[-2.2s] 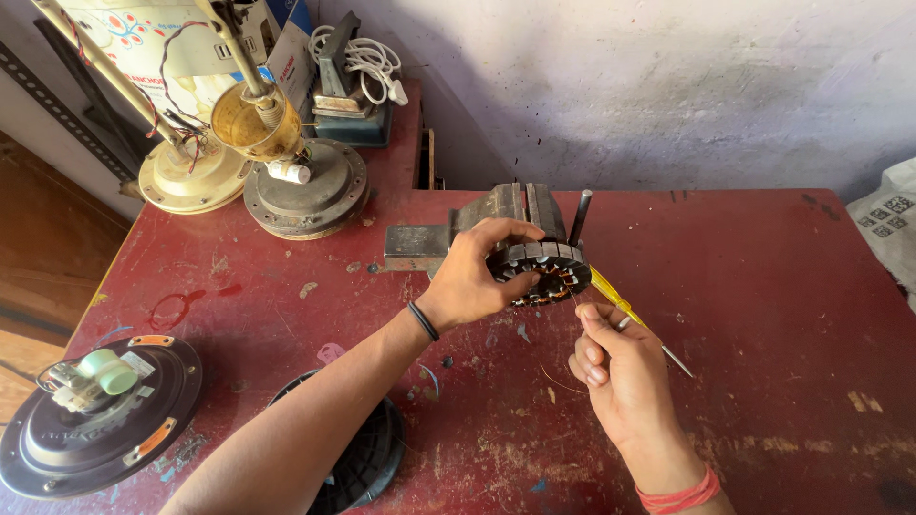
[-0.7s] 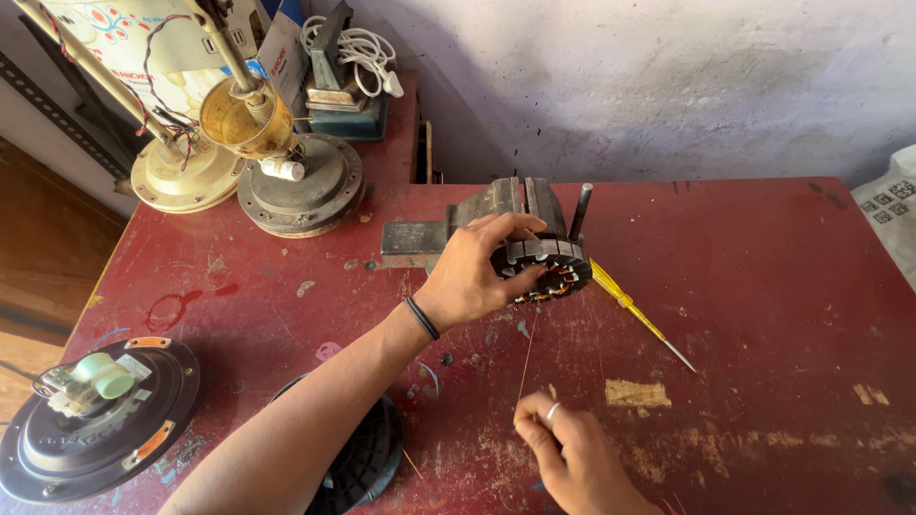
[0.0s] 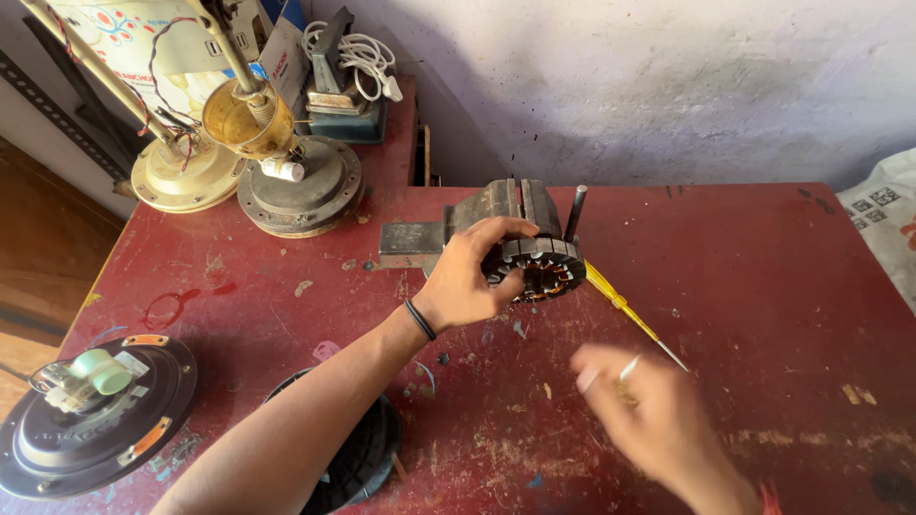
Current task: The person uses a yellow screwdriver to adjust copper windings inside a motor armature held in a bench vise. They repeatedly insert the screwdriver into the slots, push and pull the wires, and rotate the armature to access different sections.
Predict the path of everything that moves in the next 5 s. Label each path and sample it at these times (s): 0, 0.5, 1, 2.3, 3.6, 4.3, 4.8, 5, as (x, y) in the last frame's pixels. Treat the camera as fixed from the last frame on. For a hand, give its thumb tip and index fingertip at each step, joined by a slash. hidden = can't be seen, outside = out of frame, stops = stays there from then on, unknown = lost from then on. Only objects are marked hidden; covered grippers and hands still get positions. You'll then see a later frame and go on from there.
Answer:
yellow screwdriver: (627, 309) (617, 311) (719, 347) (667, 266) (594, 38) (602, 99) (587, 113) (577, 124)
round slotted motor armature: (537, 269) (536, 267) (537, 268) (530, 267) (542, 233) (551, 252) (551, 260) (549, 260)
left hand: (515, 274)/(531, 230) (524, 271)/(527, 225) (528, 273)/(531, 235) (523, 276)/(528, 235) (540, 257)/(524, 216) (547, 271)/(540, 236) stops
right hand: (588, 383)/(587, 366) (636, 361)/(635, 346) (606, 309)/(606, 292) (569, 268)/(568, 257) (570, 164)/(570, 178) (560, 182)/(563, 188) (552, 187)/(556, 195) (549, 188)/(548, 202)

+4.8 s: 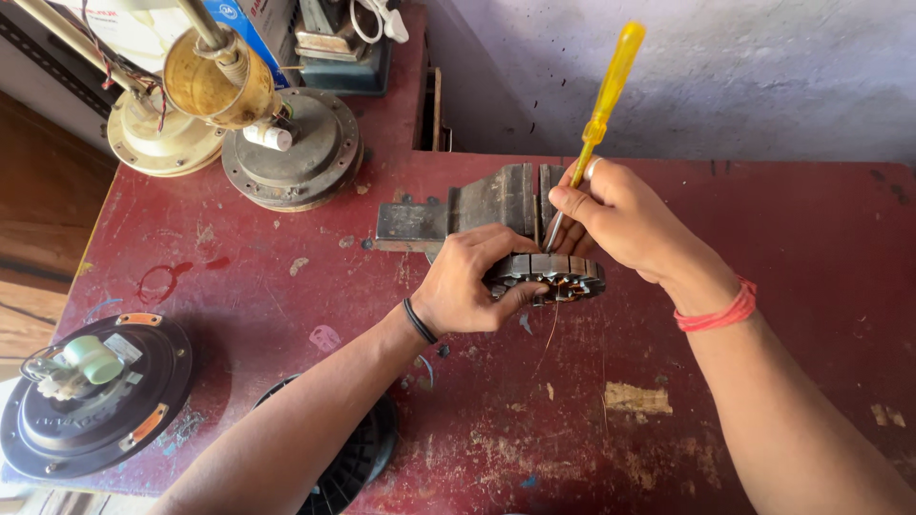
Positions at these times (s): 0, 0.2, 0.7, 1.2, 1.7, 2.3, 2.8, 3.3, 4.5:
yellow screwdriver: (595, 129) (583, 137) (592, 130) (569, 131) (720, 320) (655, 318) (685, 370) (660, 398) (691, 345)
round slotted motor armature: (547, 276) (545, 275) (546, 278) (531, 284) (517, 281) (533, 281) stops
left hand: (540, 294)/(533, 255) (538, 291)/(534, 251) (538, 295)/(529, 256) (526, 297)/(522, 256) (520, 293)/(520, 256) (523, 292)/(535, 246) (514, 287)/(532, 254) (531, 288)/(531, 255) (537, 296)/(553, 230)
right hand: (556, 192)/(560, 199) (553, 192)/(552, 205) (550, 211)/(558, 212) (537, 204)/(543, 207) (586, 293)/(584, 282) (561, 293)/(561, 284) (578, 312)/(579, 298) (568, 325)/(570, 314) (601, 309)/(599, 296)

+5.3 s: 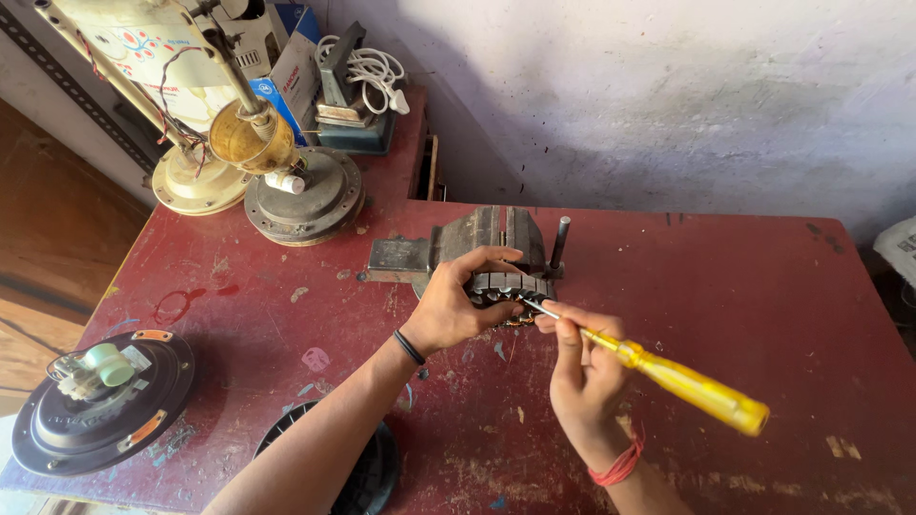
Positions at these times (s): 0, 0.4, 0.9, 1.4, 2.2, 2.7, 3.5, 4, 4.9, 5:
yellow screwdriver: (651, 366) (667, 336) (680, 374) (677, 359) (682, 349) (667, 374) (661, 385) (672, 371) (663, 377) (665, 366)
right hand: (562, 320)/(563, 313) (573, 312)/(574, 308) (598, 335)/(600, 327) (593, 323)/(596, 317) (595, 314)/(595, 312) (576, 320)/(580, 320) (579, 329)/(583, 327) (601, 330)/(601, 327) (588, 330)/(588, 328) (591, 328)/(589, 325)

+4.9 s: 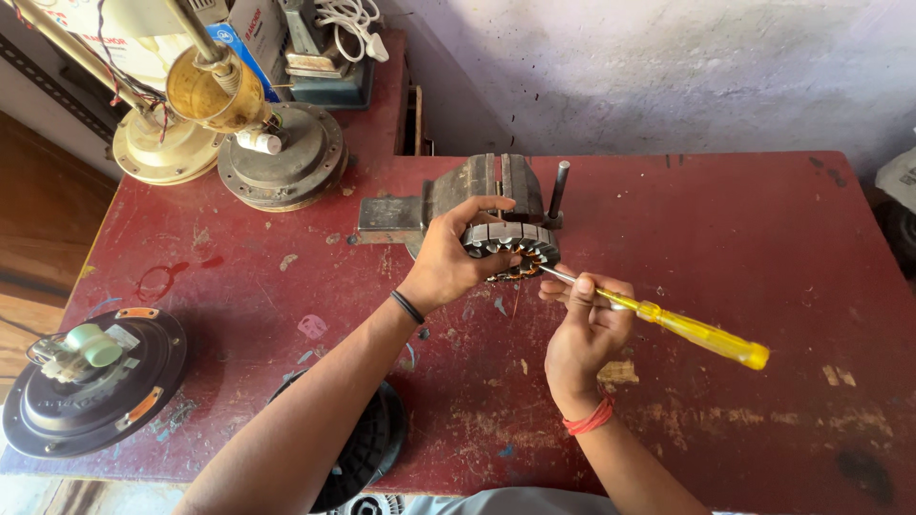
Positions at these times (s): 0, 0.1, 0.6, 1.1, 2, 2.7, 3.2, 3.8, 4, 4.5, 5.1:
yellow screwdriver: (660, 316) (661, 305) (639, 334) (647, 336) (635, 308) (632, 308) (640, 312) (633, 312) (637, 318) (612, 335) (590, 329)
right hand: (585, 277)/(585, 275) (588, 274)/(586, 272) (571, 282)/(572, 283) (578, 290)/(577, 289) (594, 286)/(582, 287) (582, 286)/(578, 284) (583, 286)/(579, 285) (585, 285)/(580, 286) (578, 288)/(574, 290) (567, 305)/(564, 300) (557, 296)/(555, 295)

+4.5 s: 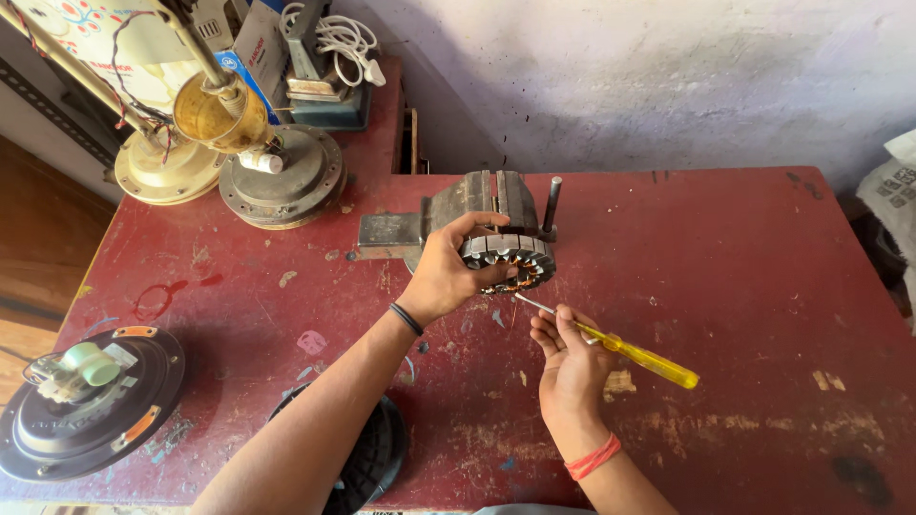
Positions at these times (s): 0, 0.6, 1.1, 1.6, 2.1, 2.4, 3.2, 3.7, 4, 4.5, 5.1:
yellow screwdriver: (613, 342) (591, 337) (604, 347) (589, 362) (585, 342) (620, 312) (552, 299) stops
thin copper wire: hidden hidden hidden hidden hidden hidden hidden (508, 309) (488, 350) (492, 327) (498, 296)
left hand: (511, 274)/(508, 223) (512, 274)/(508, 222) (512, 276)/(507, 221) (472, 273)/(505, 212) (471, 272)/(506, 214) (485, 274)/(505, 223) (502, 272)/(502, 222) (500, 272)/(498, 223) (495, 275)/(498, 230) (498, 265)/(497, 223) (500, 268)/(500, 225)
right hand: (566, 315)/(562, 310) (555, 306)/(553, 305) (561, 315)/(557, 311) (543, 312)/(540, 313) (547, 308)/(544, 305) (583, 314)/(575, 319) (563, 309)/(554, 310) (522, 331)/(502, 320) (481, 416)/(465, 408) (483, 412)/(491, 374) (503, 302)/(499, 306)

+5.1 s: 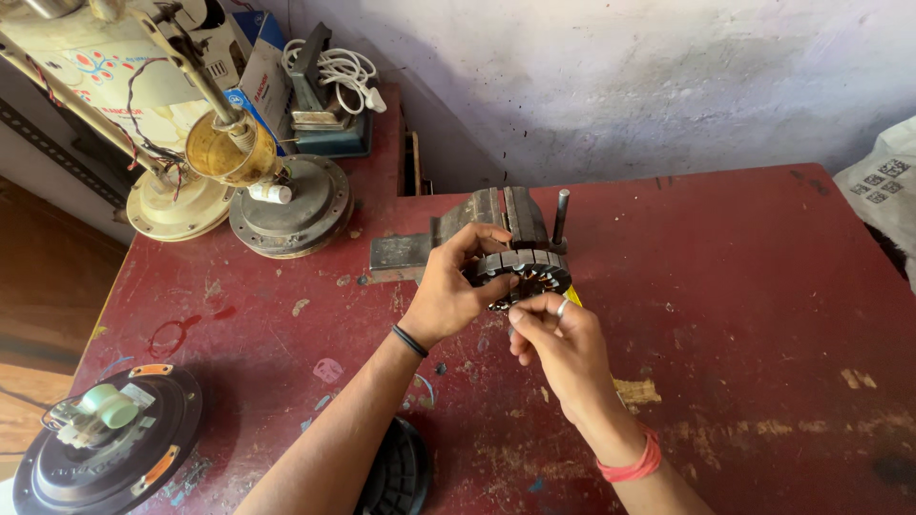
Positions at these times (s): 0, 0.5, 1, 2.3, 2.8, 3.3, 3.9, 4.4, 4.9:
thin copper wire: (512, 310) (514, 358) (522, 257) (514, 346) (535, 370) (540, 293) (533, 289) (533, 300) (531, 307)
left hand: (512, 282)/(510, 239) (500, 291)/(524, 292) (507, 282)/(502, 260) (511, 280)/(512, 250) stops
right hand: (518, 316)/(513, 320) (522, 365)/(520, 371) (529, 257)/(527, 254) (548, 283)/(547, 278) (546, 276)/(549, 275) (543, 291)/(547, 294) (540, 286)/(540, 291) (539, 297)/(535, 307) (540, 308)/(539, 323)

